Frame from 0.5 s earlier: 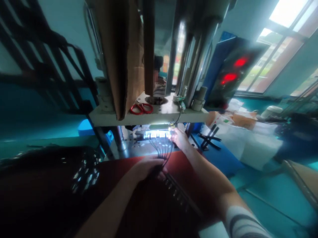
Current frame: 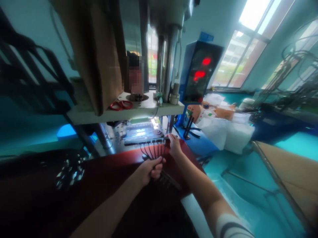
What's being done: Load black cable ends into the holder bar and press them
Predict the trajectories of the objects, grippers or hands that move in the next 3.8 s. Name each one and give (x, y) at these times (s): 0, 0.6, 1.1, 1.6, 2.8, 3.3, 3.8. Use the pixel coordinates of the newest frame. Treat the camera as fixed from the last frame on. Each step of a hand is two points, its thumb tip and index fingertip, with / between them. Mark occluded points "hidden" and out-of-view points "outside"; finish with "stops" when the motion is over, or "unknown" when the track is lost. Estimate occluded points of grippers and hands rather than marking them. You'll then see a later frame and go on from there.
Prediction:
black metal holder bar: (146, 141) (173, 146) (174, 154) (170, 154) stops
black metal holder bar: (166, 177) (166, 177) (166, 177) (166, 177) (166, 177) (166, 177) (164, 163)
bundle of black cables: (155, 161) (171, 195) (169, 186) (173, 190) hidden hidden hidden
white plastic molding runner: (152, 144) (178, 166) (173, 159) (173, 157) hidden hidden hidden
left hand: (162, 159)/(165, 163) (185, 200)/(185, 213) (180, 188)/(180, 198) (185, 198)/(184, 210) unknown
right hand: (170, 133)/(168, 135) (190, 142)/(189, 144) (190, 161)/(189, 159) (183, 156)/(180, 159) unknown

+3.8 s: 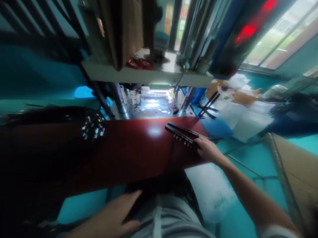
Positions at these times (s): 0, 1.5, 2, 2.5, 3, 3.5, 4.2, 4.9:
bundle of black cables: (170, 162) (158, 121) (159, 125) stops
left hand: (135, 224)/(140, 194) (164, 114)/(162, 117) (157, 106)/(158, 108) (152, 101)/(151, 102) (155, 103)/(156, 101) (154, 103)/(155, 101) (159, 104)/(159, 101) (162, 101)/(161, 100)

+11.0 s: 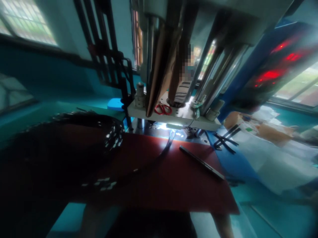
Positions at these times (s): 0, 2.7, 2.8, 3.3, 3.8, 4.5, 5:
bundle of black cables: hidden (175, 222) (181, 216) (206, 203) (209, 191) (210, 192) (205, 181)
right hand: (207, 200)/(215, 188) outside/(166, 218) outside/(181, 194) (202, 197)/(194, 180) (220, 177)/(210, 165) (227, 187)/(216, 166) (212, 171)/(204, 160)

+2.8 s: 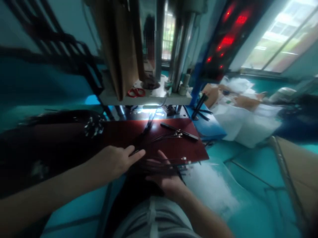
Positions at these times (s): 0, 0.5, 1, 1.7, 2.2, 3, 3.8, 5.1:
black metal holder bar: (180, 132) (180, 132) (180, 132) (180, 132) (180, 132) (188, 134) stops
bundle of black cables: (159, 165) (179, 154) (183, 147) (183, 147) (180, 142) (181, 142) (180, 142) (180, 138)
left hand: (125, 162)/(142, 153) (172, 160)/(171, 159) (186, 149)/(185, 152) (188, 153)/(185, 155) (187, 146)/(183, 149) (185, 147)/(183, 149) (185, 145)/(183, 147) (183, 140)/(180, 141)
right hand: (160, 180)/(158, 153) (174, 150)/(169, 141) (188, 134)/(182, 129) (189, 138)/(183, 126) (184, 133)/(179, 127) (192, 141)/(188, 148) (187, 141)/(182, 141) (189, 143)/(185, 138)

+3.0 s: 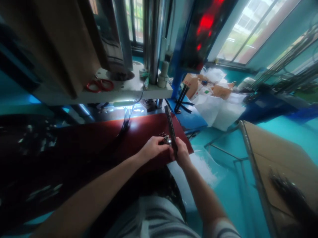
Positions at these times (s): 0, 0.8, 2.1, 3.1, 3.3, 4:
bundle of black cables: (164, 141) (164, 141) (164, 137) (161, 138) (160, 135) (160, 138)
left hand: (169, 145)/(167, 148) (169, 143)/(167, 146) (166, 138)/(164, 139) (165, 137)/(163, 139) (163, 132)/(160, 132) (166, 135)/(161, 136)
right hand: (176, 138)/(173, 145) (171, 139)/(165, 139) (174, 140)/(169, 135) (170, 140)/(166, 134) (172, 140)/(168, 134) (170, 141)/(166, 135)

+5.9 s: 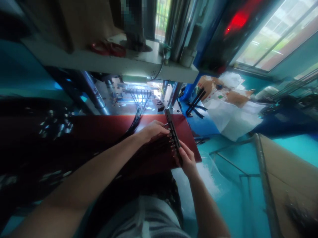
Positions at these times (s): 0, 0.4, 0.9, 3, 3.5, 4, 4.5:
black metal holder bar: (174, 136) (173, 136) (172, 135) (167, 140) stops
black metal holder bar: (137, 91) (137, 91) (137, 91) hidden hidden hidden (161, 100)
bundle of black cables: (137, 122) (137, 122) (137, 122) (137, 122) (137, 118) (140, 106) (155, 118)
left hand: (170, 132)/(167, 133) (169, 128)/(167, 129) (166, 125)/(164, 128) unknown

